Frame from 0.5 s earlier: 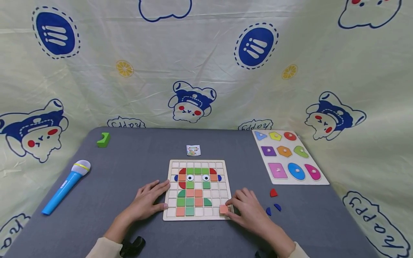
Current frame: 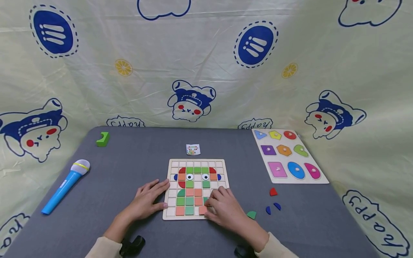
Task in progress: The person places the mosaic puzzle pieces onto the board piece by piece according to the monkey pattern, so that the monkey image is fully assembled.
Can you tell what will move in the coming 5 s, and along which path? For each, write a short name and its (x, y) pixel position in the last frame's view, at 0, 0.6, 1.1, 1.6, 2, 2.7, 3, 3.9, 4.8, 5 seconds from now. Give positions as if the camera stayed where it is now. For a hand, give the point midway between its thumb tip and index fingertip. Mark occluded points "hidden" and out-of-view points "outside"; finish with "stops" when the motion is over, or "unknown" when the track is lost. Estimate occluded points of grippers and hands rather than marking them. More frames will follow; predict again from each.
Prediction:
green quarter-circle tile: (252, 214) (252, 214) (252, 214) (252, 214) (253, 214) (254, 213) (255, 213) (255, 212) (197, 211) (185, 212)
right hand: (212, 208) (208, 207) (208, 208) (212, 208) (231, 207) (250, 206) (258, 211) (263, 215) (207, 211) (195, 211)

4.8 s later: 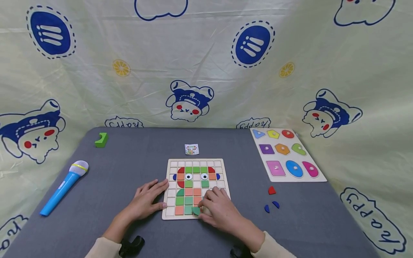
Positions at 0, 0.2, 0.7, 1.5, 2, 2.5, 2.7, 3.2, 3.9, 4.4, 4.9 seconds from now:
green quarter-circle tile: (196, 211) (184, 212) (171, 211) stops
blue semicircle tile: (276, 204) (276, 204) (276, 204) (276, 204) (276, 204) (276, 204) (276, 204) (276, 204) (277, 204) (262, 204) (221, 203)
right hand: (206, 210) (194, 211) (181, 209) (182, 208) (213, 202) (259, 202) (271, 203) (282, 204) (282, 204) (267, 204) (227, 203)

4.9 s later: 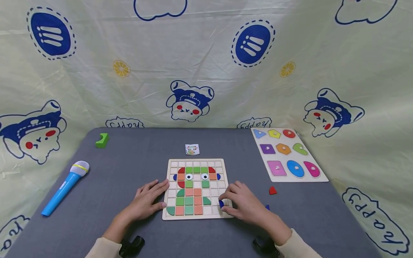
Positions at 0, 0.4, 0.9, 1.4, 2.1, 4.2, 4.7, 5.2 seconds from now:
blue semicircle tile: (221, 204) (193, 201) (174, 200) (172, 200) stops
right hand: (227, 203) (199, 200) (181, 199) (179, 199) (179, 203) (266, 187) (276, 191) (275, 193)

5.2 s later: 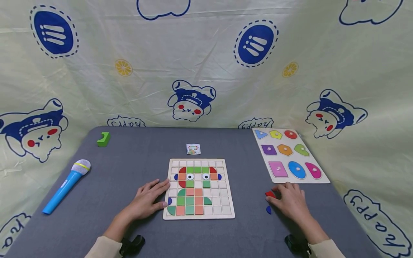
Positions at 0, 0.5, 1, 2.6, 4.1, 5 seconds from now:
red quarter-circle tile: (270, 194) (266, 193) (229, 185) (214, 183) stops
blue semicircle tile: (269, 210) (269, 210) hidden hidden (269, 212) (261, 215)
right hand: (276, 194) (270, 192) (235, 185) (221, 182) (278, 212) (267, 214)

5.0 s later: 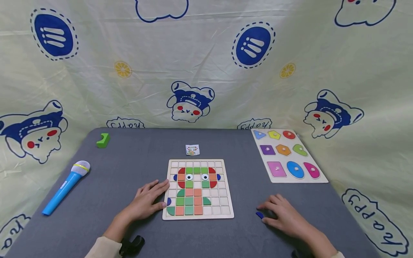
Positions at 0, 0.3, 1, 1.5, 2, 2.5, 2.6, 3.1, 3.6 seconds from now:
blue semicircle tile: (260, 215) (260, 215) (244, 208) (199, 192) (176, 191) (172, 191) stops
right hand: (266, 214) (265, 213) (249, 207) (206, 192) (183, 190) (179, 190) (179, 190) (182, 193) (181, 195)

